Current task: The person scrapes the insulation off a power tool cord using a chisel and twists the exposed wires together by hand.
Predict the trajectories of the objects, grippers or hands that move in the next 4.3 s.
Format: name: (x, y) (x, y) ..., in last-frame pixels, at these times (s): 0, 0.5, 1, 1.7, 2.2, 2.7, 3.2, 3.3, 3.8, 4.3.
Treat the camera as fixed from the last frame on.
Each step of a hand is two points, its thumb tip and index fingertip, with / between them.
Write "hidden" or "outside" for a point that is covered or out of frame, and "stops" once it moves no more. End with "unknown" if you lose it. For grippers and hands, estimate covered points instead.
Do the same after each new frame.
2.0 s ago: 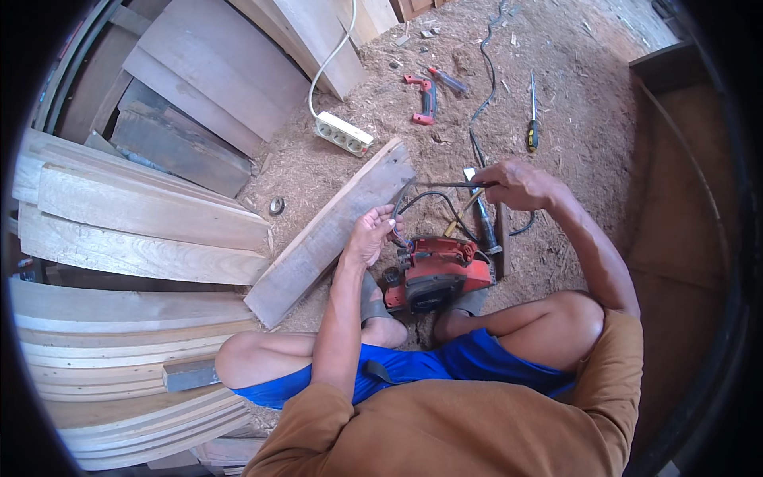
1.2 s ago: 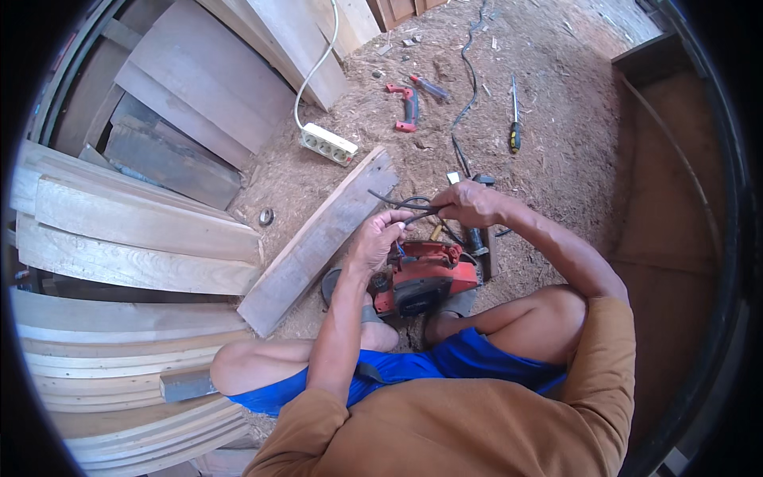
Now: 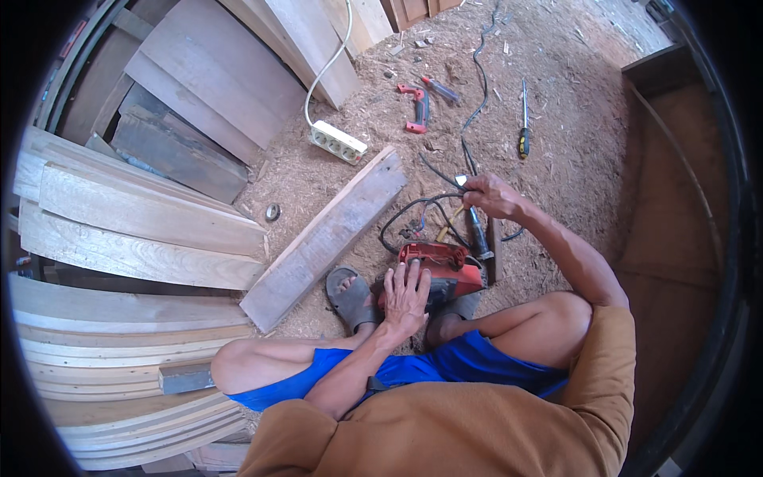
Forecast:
black power cord: (452, 193) (461, 196) (464, 199) (459, 206) (469, 195) (469, 198) stops
small black wired switch: (407, 233) (407, 233) (407, 233) (407, 233) (407, 233) (424, 234) (419, 234) (419, 235) (422, 237) (412, 235)
left hand: (426, 312)/(425, 268) (414, 306)/(426, 264) (413, 234)/(395, 208) (423, 233)/(424, 218) (423, 242)/(418, 208) (413, 234)/(421, 225) (426, 244)/(424, 241) (427, 246)/(424, 239) (426, 244)/(418, 237) (420, 237)/(414, 234)
right hand: (468, 200)/(467, 202) (477, 204)/(476, 207) (480, 203)/(478, 210) (471, 210)/(469, 217) (483, 200)/(479, 206) stops

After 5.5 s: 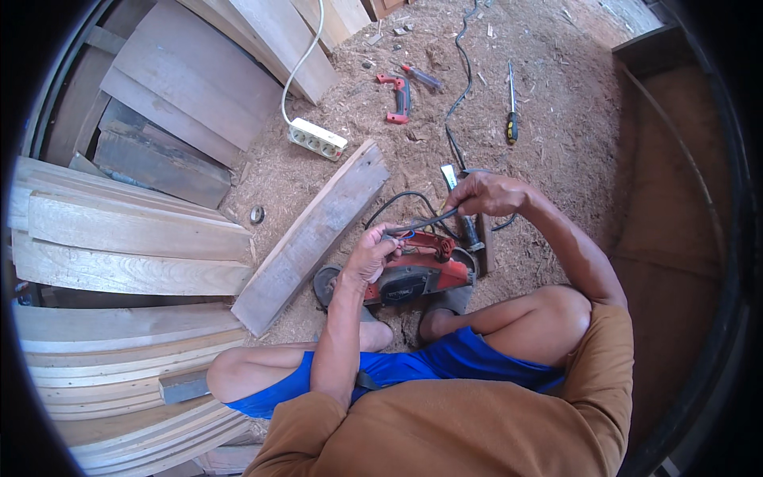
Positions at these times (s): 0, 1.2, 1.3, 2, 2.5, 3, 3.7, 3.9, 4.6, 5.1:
black power cord: (435, 219) (436, 237) (437, 237) (425, 212) (430, 216) (435, 211) (459, 203) (456, 208) (458, 202) (440, 217)
small black wired switch: (389, 242) (407, 246) (407, 246) (396, 244) (391, 244) (382, 245) (383, 253) stops
left hand: (398, 242)/(402, 230) (420, 247)/(430, 239) (421, 247)/(431, 239) (408, 246)/(415, 240) (404, 243)/(408, 237) (395, 247)/(400, 243) (395, 260)/(399, 254) (392, 256)/(398, 252) (380, 236)/(393, 245) (385, 235)/(395, 241)
right hand: (462, 215)/(448, 214) (458, 238)/(450, 239) (460, 237)/(451, 240) (440, 224)/(421, 211) (444, 235)/(440, 232) (451, 234)/(446, 231) (465, 223)/(462, 216) (463, 227)/(463, 220) (459, 224)/(456, 222) (442, 242)/(439, 239)

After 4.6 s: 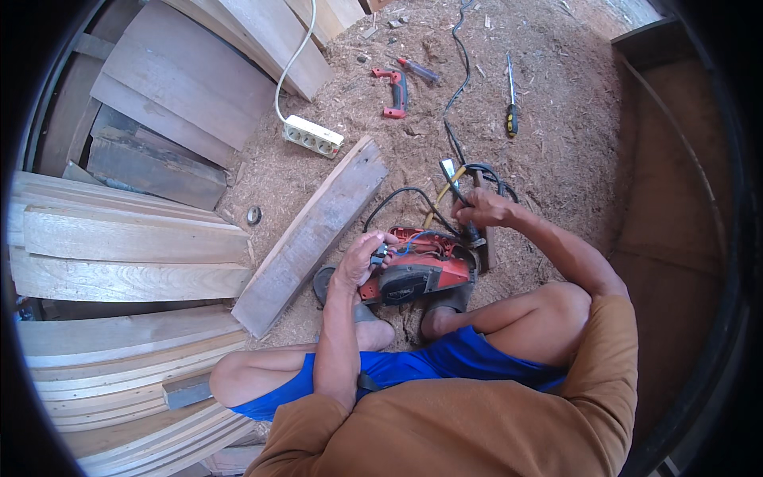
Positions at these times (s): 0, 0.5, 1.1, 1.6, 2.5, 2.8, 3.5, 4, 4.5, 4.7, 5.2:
black power cord: (460, 198) (442, 213) (444, 210) (446, 209) (445, 208) (445, 207) (445, 207) (444, 207) (466, 174) (461, 181) (428, 164)
left hand: (381, 234)/(394, 242) (386, 233)/(397, 238) (391, 241)/(399, 236) (395, 237)/(400, 233) (389, 229)/(394, 234) (388, 228)/(393, 233) (386, 227)/(390, 232) stops
right hand: (461, 220)/(458, 218) (445, 239)/(441, 235) (448, 226)/(452, 231) stops

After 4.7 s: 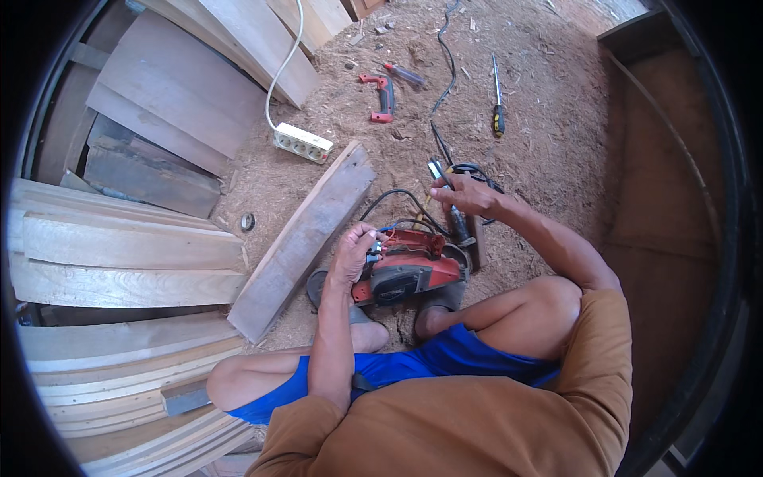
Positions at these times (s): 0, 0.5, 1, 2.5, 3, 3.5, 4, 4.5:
black power cord: (447, 181) (413, 166) (397, 207) (389, 226) (389, 228) (392, 226) (399, 227) (403, 226)
left hand: (374, 231)/(376, 233) (371, 230)/(375, 232) (375, 233)/(379, 234) (387, 241)/(384, 233) (389, 235)/(382, 229) (389, 236)/(383, 222) (382, 233)/(378, 228) (380, 232)/(376, 228)
right hand: (432, 193)/(437, 190) (420, 174)/(405, 163) (408, 213)/(401, 214) (403, 229)/(403, 223) (408, 230)/(406, 225) (415, 228)/(413, 223) (419, 222)/(412, 221) (420, 229)/(415, 223)

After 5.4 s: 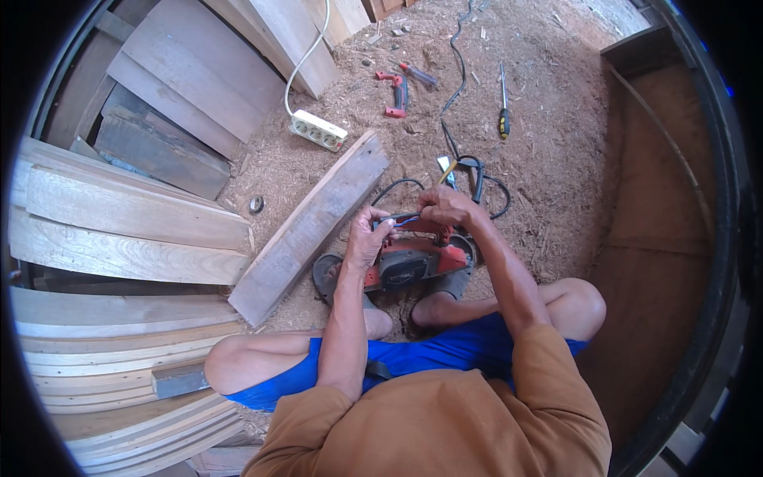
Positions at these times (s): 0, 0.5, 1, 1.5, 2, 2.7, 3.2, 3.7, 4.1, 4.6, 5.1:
black power cord: (409, 215) (410, 214) (408, 214) (402, 198) (392, 194) (397, 187) (396, 185) (394, 190) (387, 196) (385, 172) (387, 171)
chisel with dark handle: (449, 176) (449, 176) (449, 176) (449, 176) (449, 176) (449, 176) (449, 176) (449, 176) (449, 176) (456, 196) hidden
left hand: (391, 221)/(387, 216) (390, 219)/(387, 215) (390, 220)/(386, 215) (388, 227)/(381, 218) (401, 203)/(401, 190) (403, 196)/(407, 186) (398, 196)/(401, 187) (395, 194)/(396, 188) (384, 192)/(382, 186) (384, 172)/(385, 165) (385, 174)/(385, 166)
right hand: (426, 217)/(424, 213) (426, 217)/(424, 213) (425, 215)/(421, 213) (418, 204)/(416, 203) (399, 199)/(398, 198) (404, 193)/(412, 187) (402, 193)/(413, 186) (409, 185)/(413, 184) (484, 175)/(490, 177) (465, 212)/(468, 211) (459, 230)/(451, 213)

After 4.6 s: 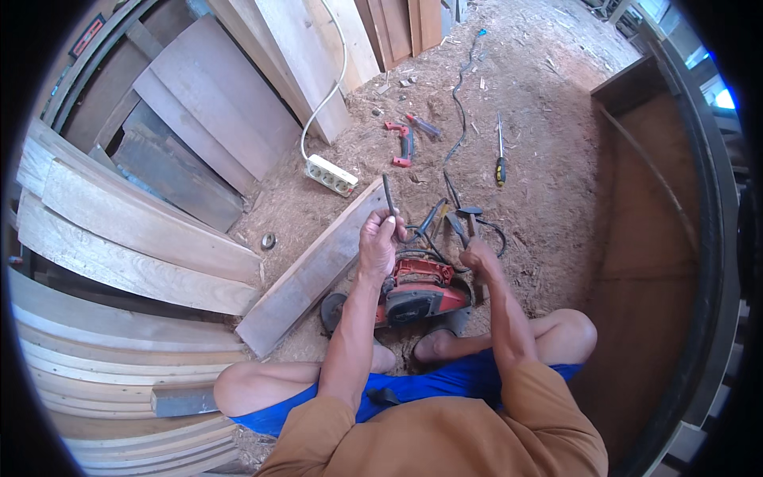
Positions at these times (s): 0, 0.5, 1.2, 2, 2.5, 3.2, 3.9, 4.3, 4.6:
black power cord: (395, 218) (397, 217) (405, 215) (411, 216) (407, 215) (404, 216) stops
chisel with dark handle: (464, 238) (442, 286) (428, 273) stops
right hand: (465, 256)/(467, 255) (461, 270)/(454, 256) (422, 285)/(426, 249) (421, 283)/(424, 249) (420, 280)/(423, 246) (417, 281)/(417, 248) stops

